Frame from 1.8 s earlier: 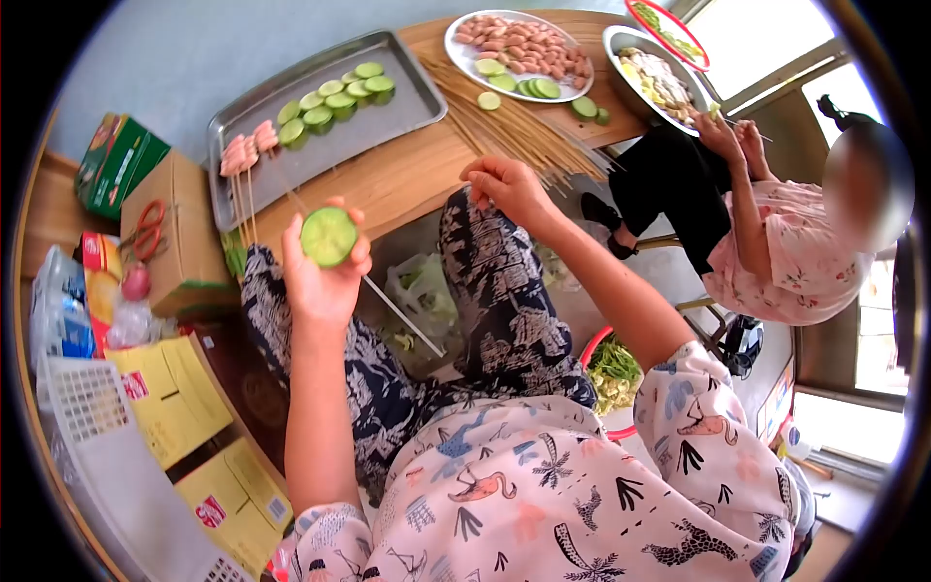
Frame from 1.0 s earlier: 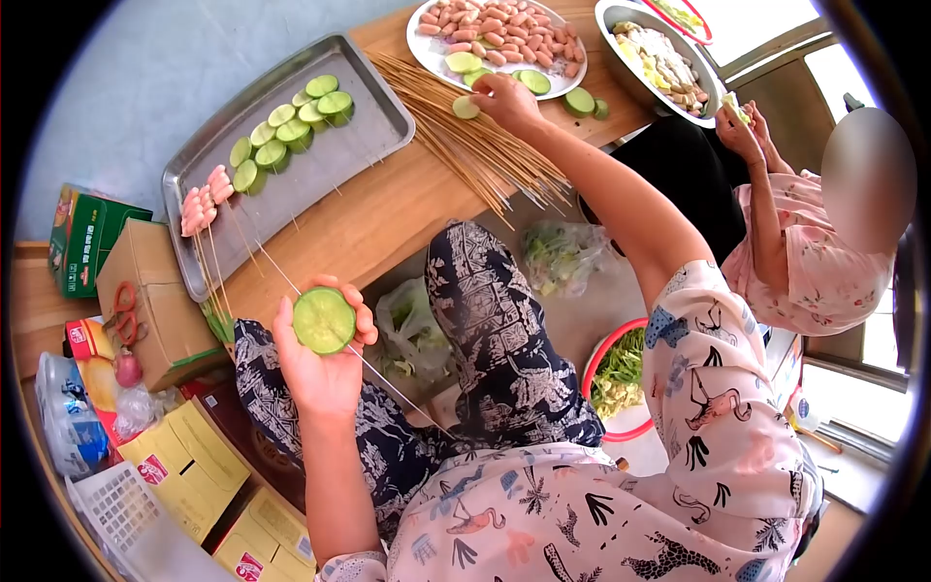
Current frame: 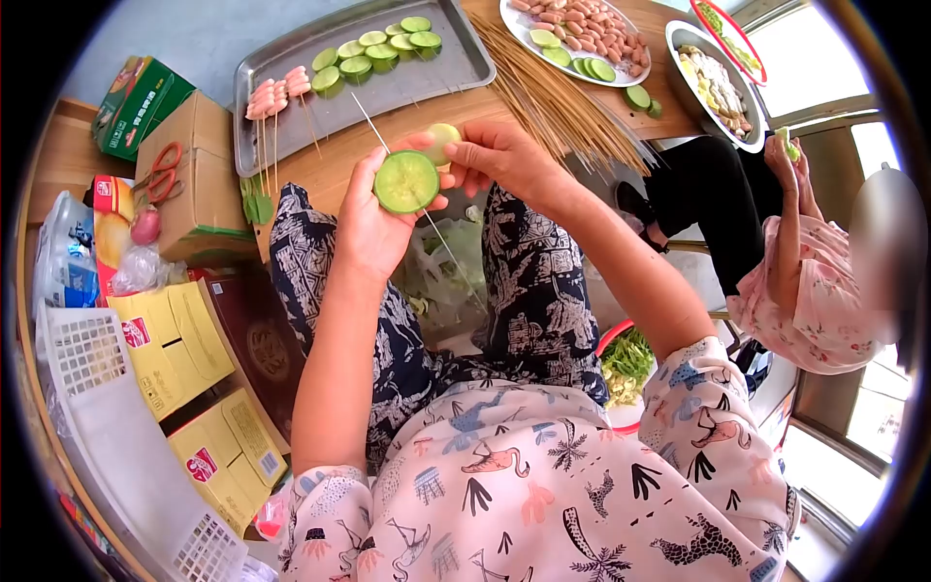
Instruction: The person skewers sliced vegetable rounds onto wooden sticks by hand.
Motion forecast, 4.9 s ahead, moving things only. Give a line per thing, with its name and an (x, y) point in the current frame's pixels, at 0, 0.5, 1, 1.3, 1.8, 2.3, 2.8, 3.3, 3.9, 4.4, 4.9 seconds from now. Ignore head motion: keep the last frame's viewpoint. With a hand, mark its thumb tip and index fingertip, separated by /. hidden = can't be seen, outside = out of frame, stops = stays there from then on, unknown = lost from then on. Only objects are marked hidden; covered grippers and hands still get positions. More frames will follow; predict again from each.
large green zucchini slice: (406, 182) (384, 174) (432, 232) (407, 250) (410, 250) (413, 250) (414, 250) (418, 246) (419, 256) (420, 271) (424, 268)
small pale zucchini slice: (442, 141) (405, 130) (314, 153) (316, 169) (319, 169) (318, 169) (321, 171) (323, 170) (324, 179) stops
wooden skewer: (419, 202) (404, 199) (466, 259) (449, 281) (451, 281) (452, 280) (453, 281) (455, 276) (450, 283) (449, 299) (454, 294)
left hand: (377, 147)/(431, 140) (343, 143)/(395, 127) (297, 159)/(306, 138) (298, 158)/(311, 138) (294, 160)/(308, 137) (292, 163)/(312, 138) (296, 167)/(313, 140) (304, 164)/(321, 140) (306, 159)/(320, 150) (308, 159)/(323, 145) (301, 172)/(335, 147)
right hand: (446, 146)/(447, 164) (416, 226)/(409, 235) (486, 279)/(468, 292) (461, 295)/(448, 308) unknown

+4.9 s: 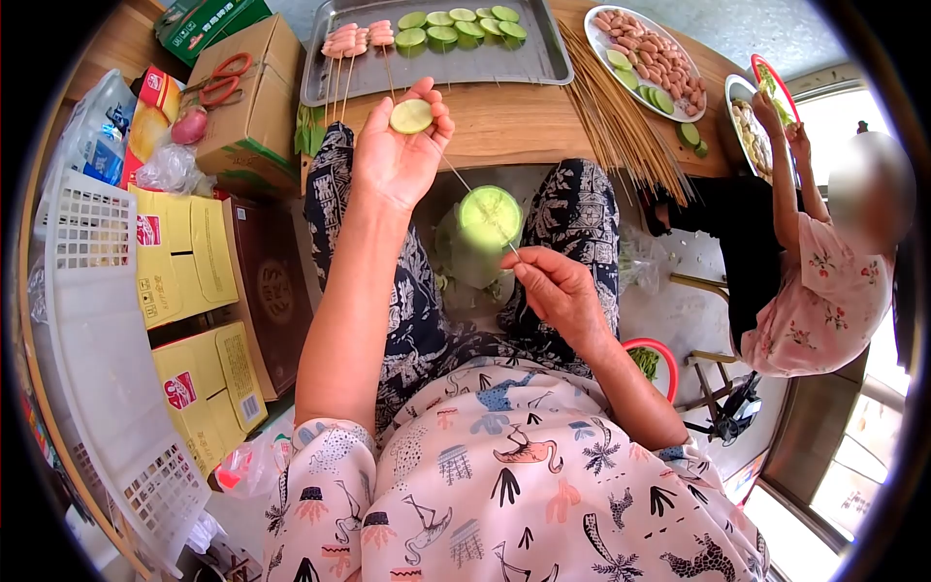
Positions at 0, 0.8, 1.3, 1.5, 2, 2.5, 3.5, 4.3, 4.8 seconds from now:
large green zucchini slice: (489, 217) (487, 213) (485, 214) (485, 214) (483, 217) (482, 216) (479, 216) (470, 213) (464, 209)
wooden skewer: (512, 249) (512, 247) (510, 246) (509, 246) (506, 251) (505, 250) (502, 250) (495, 245) (488, 242)

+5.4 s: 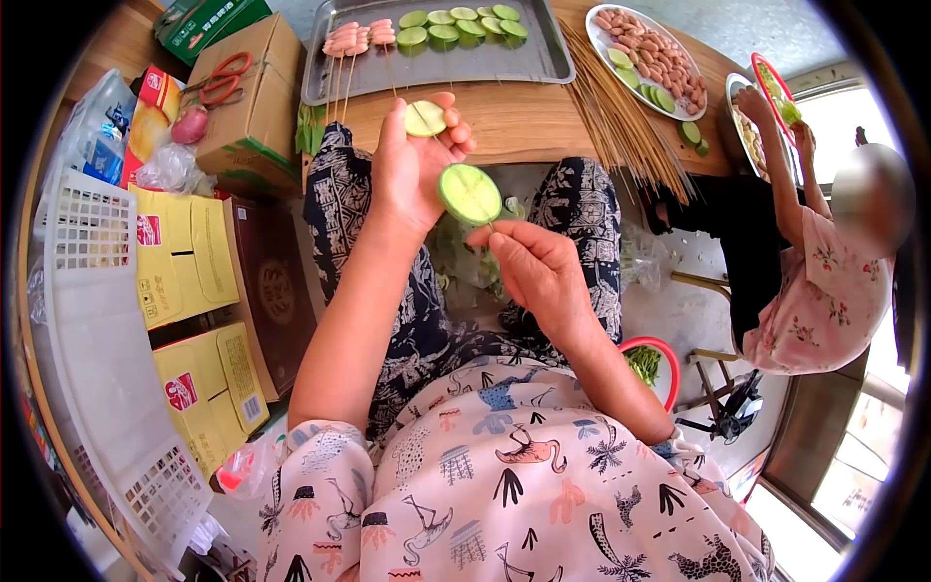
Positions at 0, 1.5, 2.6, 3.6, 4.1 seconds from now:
large green zucchini slice: (470, 194) (464, 195) (465, 155) (470, 144) (461, 162)
small pale zucchini slice: (425, 118) (402, 107) (433, 93) (440, 84) (429, 101)
wooden skewer: (493, 228) (492, 227) (483, 188) (482, 179) (478, 195)
left hand: (399, 101)/(450, 101) (380, 99)/(429, 91) (449, 96)/(464, 91) (452, 101)/(467, 95) (406, 91)/(453, 84)
right hand: (495, 242)/(477, 248) (495, 237)/(472, 245) (485, 196)/(470, 193) (483, 196)/(474, 188) (482, 212)/(473, 206)

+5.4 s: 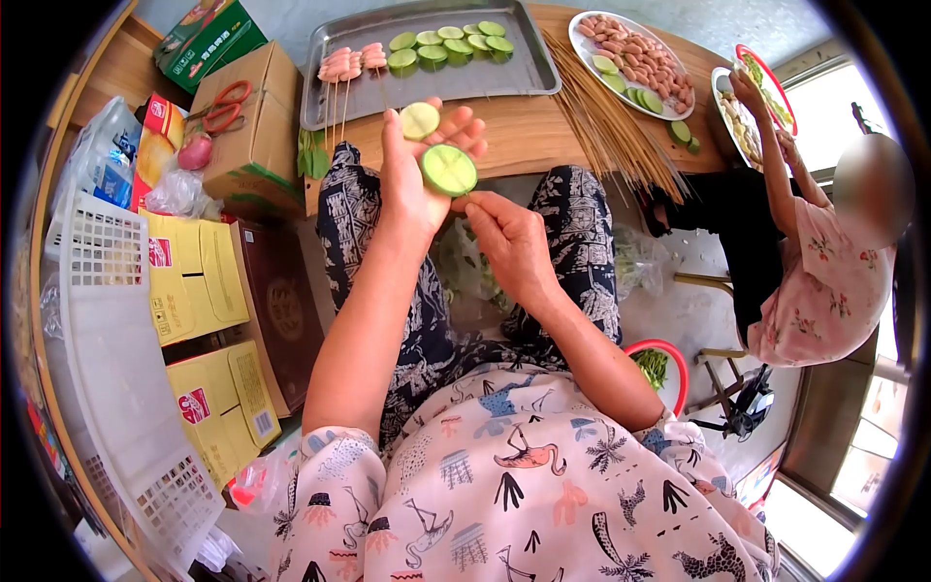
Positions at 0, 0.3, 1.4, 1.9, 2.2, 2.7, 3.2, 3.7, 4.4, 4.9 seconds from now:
large green zucchini slice: (448, 169) (444, 157) (436, 156) (437, 156) (435, 155) (434, 155) (435, 156) (437, 152) (469, 149) (438, 129)
small pale zucchini slice: (419, 121) (418, 108) (408, 112) (411, 111) (411, 112) (409, 114) (409, 115) (412, 114) (446, 101) (402, 90)
wooden skewer: (467, 201) (462, 191) (453, 187) (454, 187) (451, 185) (451, 186) (451, 186) (451, 185) (485, 200) (462, 166)
left hand: (396, 115)/(443, 111) (397, 115)/(462, 123) (376, 128)/(441, 120) (378, 125)/(436, 115) (378, 129)/(434, 115) (379, 129)/(428, 118) (380, 130)/(429, 117) (382, 124)/(432, 113) (437, 107)/(480, 111) (397, 103)/(435, 98)
right hand: (471, 212)/(464, 210) (463, 199)/(463, 199) (461, 204)/(453, 192) (462, 204)/(454, 188) (461, 203)/(454, 186) (462, 206)/(455, 186) (463, 208)/(456, 187) (463, 208)/(459, 193) (487, 175)/(473, 179) (497, 241)/(492, 232)

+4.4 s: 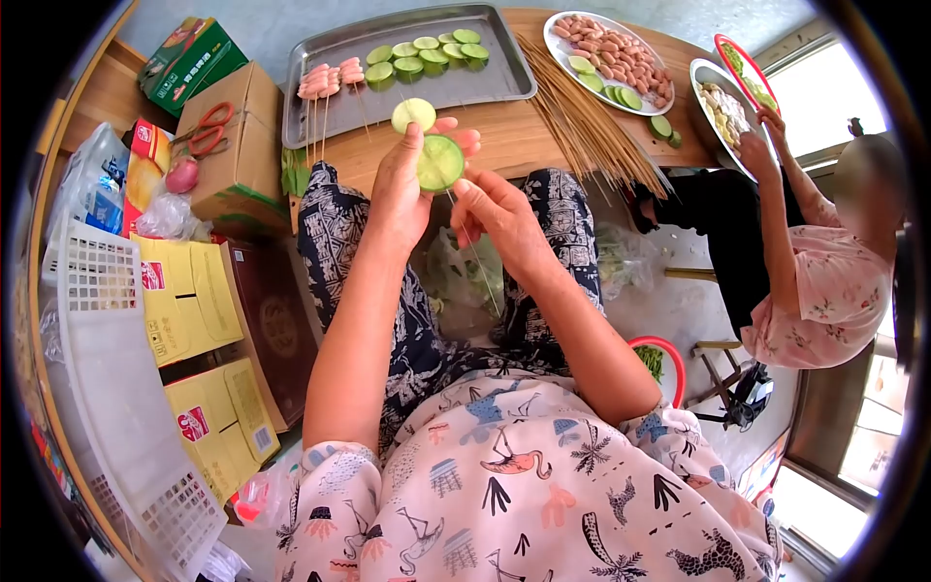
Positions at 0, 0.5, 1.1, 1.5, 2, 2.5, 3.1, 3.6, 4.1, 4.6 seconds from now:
large green zucchini slice: (438, 162) (405, 156) (440, 108) (478, 41) (475, 48) stops
small pale zucchini slice: (413, 116) (369, 122) (415, 87) (465, 29) stops
wooden skewer: (458, 211) (433, 184) (463, 130) (492, 56) (491, 66) stops
wooden skewer: hidden hidden hidden hidden hidden hidden (595, 147) (591, 147) (590, 147) (497, 233)
left hand: (407, 121)/(451, 122) (368, 120)/(406, 112) (370, 124)/(392, 120) (388, 122)/(414, 118) (401, 120)/(436, 121) (367, 118)/(398, 115) (372, 95)/(395, 94) unknown
right hand: (459, 186)/(447, 190) (473, 250)/(469, 242) (502, 160)/(496, 162) (501, 69)/(499, 75) (503, 70)/(505, 75) (599, 188)/(598, 190) (613, 187)/(617, 187) (609, 190)/(617, 186) (619, 180)/(620, 192) (522, 269)/(521, 281)

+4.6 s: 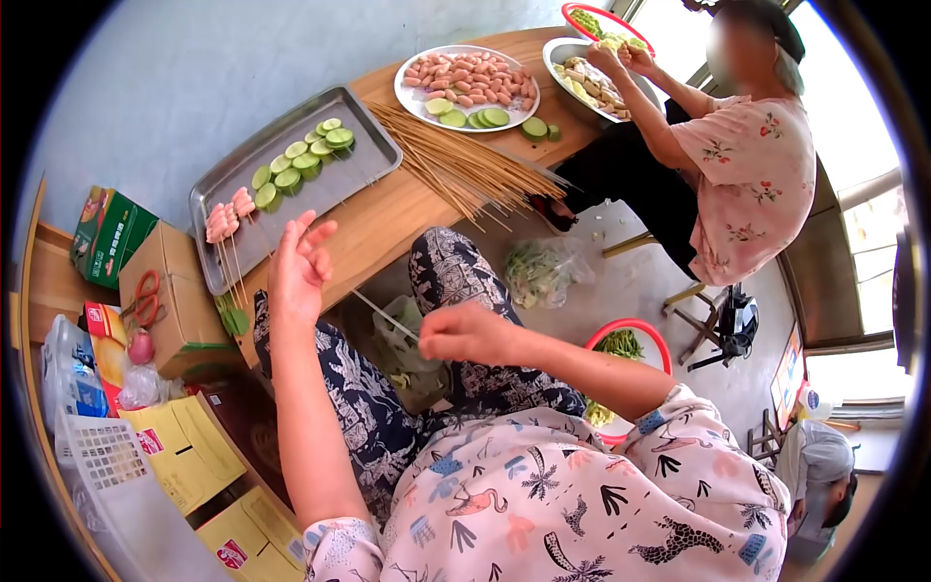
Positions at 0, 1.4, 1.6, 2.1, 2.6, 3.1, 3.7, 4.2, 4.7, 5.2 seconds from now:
wooden skewer: (393, 322) hidden hidden hidden (376, 163) (349, 179) (413, 229) (421, 234) (370, 291) (350, 322)
large green zucchini slice: (496, 116) (481, 118) (480, 119) (468, 110) (372, 192) (338, 208) (274, 220) (258, 244) (239, 255) (243, 271)
medium green zucchini slice: hidden (475, 101) (474, 103) (459, 89) (335, 168) (276, 206) (355, 232) (341, 240) stops
left hand: (289, 221)/(315, 217) (320, 209)/(339, 207) (322, 209)/(340, 209) (337, 204)/(354, 205) (369, 205)/(340, 185) (342, 217)/(307, 189) (256, 229)/(272, 226) (237, 247)/(260, 220) (217, 258)/(235, 227) (210, 265)/(243, 240)
right hand: (426, 343)/(432, 352) (481, 128)/(476, 98) (482, 128)/(478, 97) (471, 89)/(466, 92) (362, 169)/(362, 183) (353, 160)/(340, 191) (377, 206)/(394, 211) (409, 207)/(412, 213) (398, 316)/(380, 323) (391, 351)/(368, 352)

